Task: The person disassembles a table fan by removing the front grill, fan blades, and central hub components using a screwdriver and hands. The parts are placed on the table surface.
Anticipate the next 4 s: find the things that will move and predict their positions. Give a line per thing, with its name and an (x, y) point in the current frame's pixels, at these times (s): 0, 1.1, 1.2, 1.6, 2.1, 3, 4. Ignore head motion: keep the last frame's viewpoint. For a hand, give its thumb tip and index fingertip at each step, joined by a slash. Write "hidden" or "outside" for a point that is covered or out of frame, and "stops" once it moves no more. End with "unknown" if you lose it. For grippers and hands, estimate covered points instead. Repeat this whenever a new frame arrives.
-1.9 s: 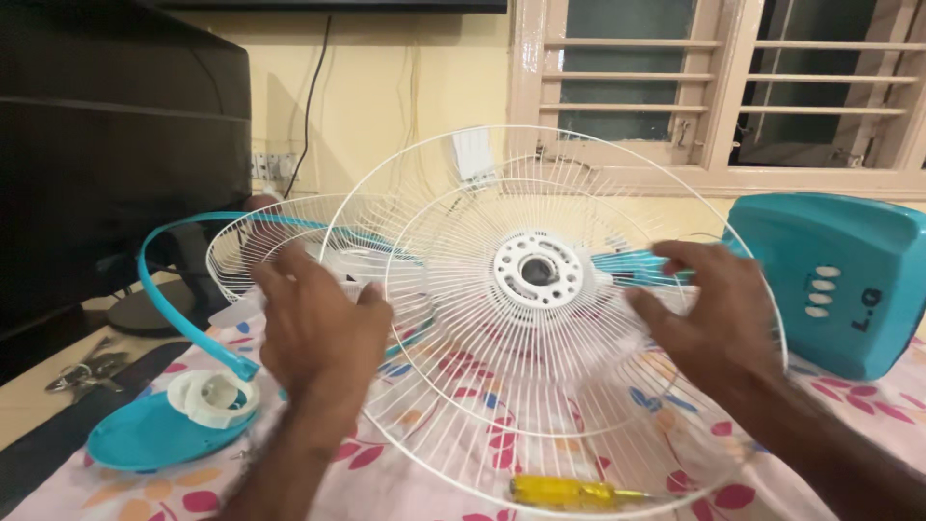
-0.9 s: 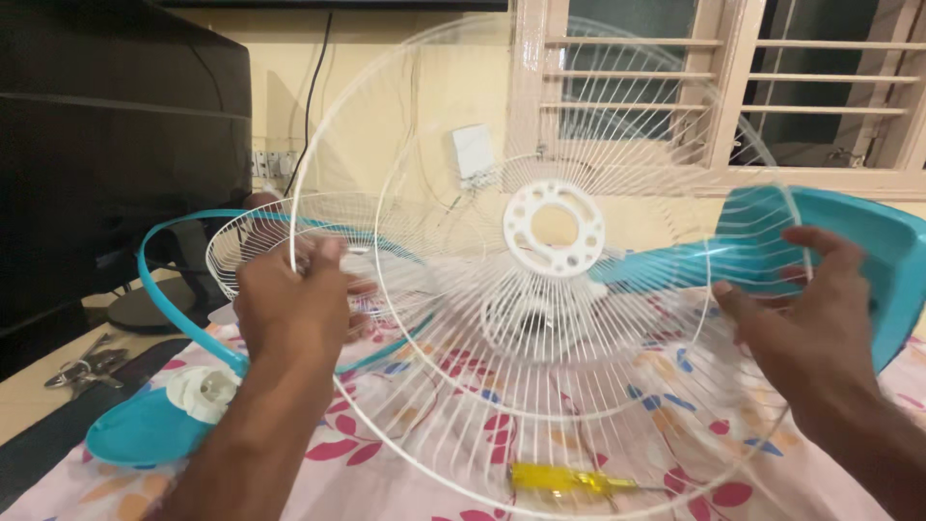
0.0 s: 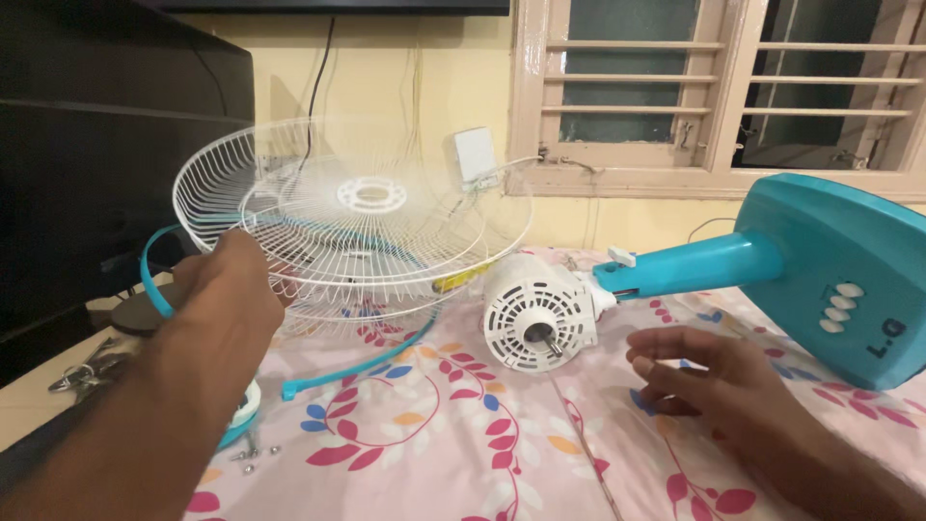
white wire rear fan grill: (362, 210) (350, 242) stops
yellow-handled screwdriver: (463, 276) (457, 268) (457, 268) (457, 268) (454, 252) (587, 328) (610, 326)
left hand: (236, 243)/(238, 253) (312, 247)/(247, 266) (323, 240)/(266, 221) (441, 257)/(443, 257) (438, 250)/(437, 248) (560, 361)/(562, 362) (511, 342)/(480, 297)
right hand: (647, 367)/(644, 355) (629, 392)/(625, 386) (627, 391)/(624, 385) (613, 402)/(604, 392) (607, 409)/(601, 397) (609, 326)/(579, 328) (594, 263)/(594, 289)

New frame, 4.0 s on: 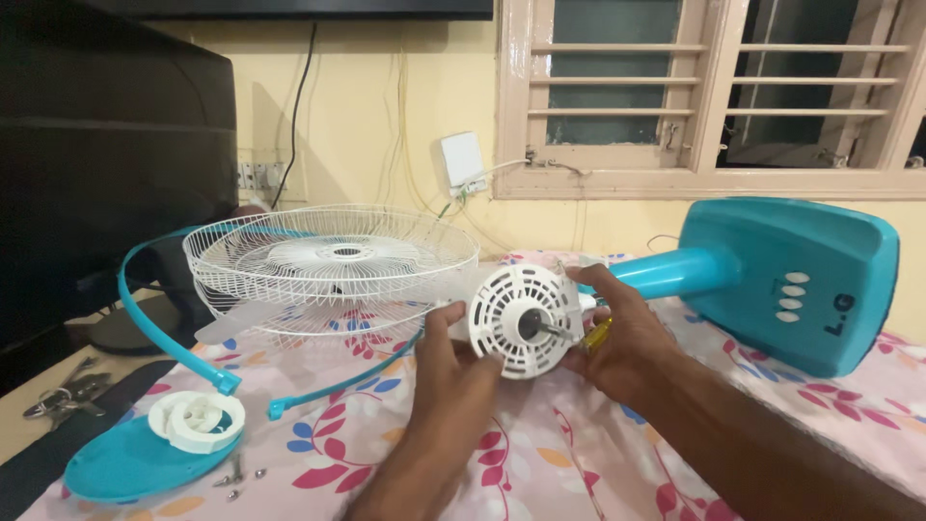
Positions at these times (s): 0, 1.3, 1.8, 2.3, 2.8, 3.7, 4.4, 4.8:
yellow-handled screwdriver: (595, 336) (646, 311) (610, 311) (641, 369) (627, 335) (625, 356) (629, 352) (636, 349)
teal table fan body with white motor: (687, 271) (718, 278) (693, 275) stops
left hand: (496, 355)/(465, 309) (521, 360)/(464, 313) (553, 327)/(464, 255) (539, 334)/(481, 268) (540, 336)/(485, 270) (540, 337)/(486, 270) (552, 332)/(474, 268) (554, 331)/(483, 264)
right hand: (578, 272)/(579, 298) (603, 241)/(618, 288) (580, 257)/(562, 270) (623, 345)/(604, 354) (618, 350)/(617, 325) (598, 352)/(605, 335) (606, 348)/(611, 327) (614, 344)/(618, 325)

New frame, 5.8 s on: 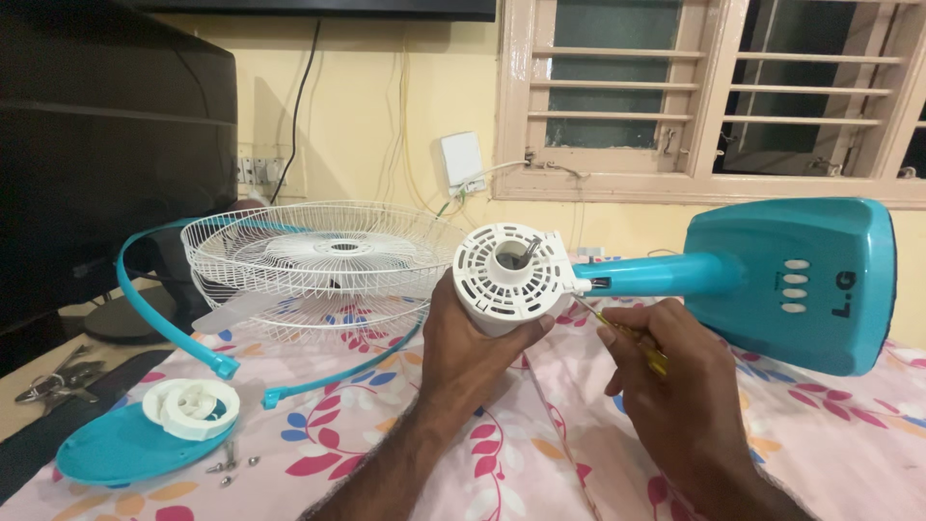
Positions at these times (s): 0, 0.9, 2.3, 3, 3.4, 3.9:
yellow-handled screwdriver: (631, 342) (649, 325) (645, 337) stops
right hand: (605, 335)/(609, 326) (622, 314)/(634, 295) (619, 333)/(622, 310) (622, 335)/(624, 311) (621, 336)/(622, 312) (616, 327)/(618, 309)

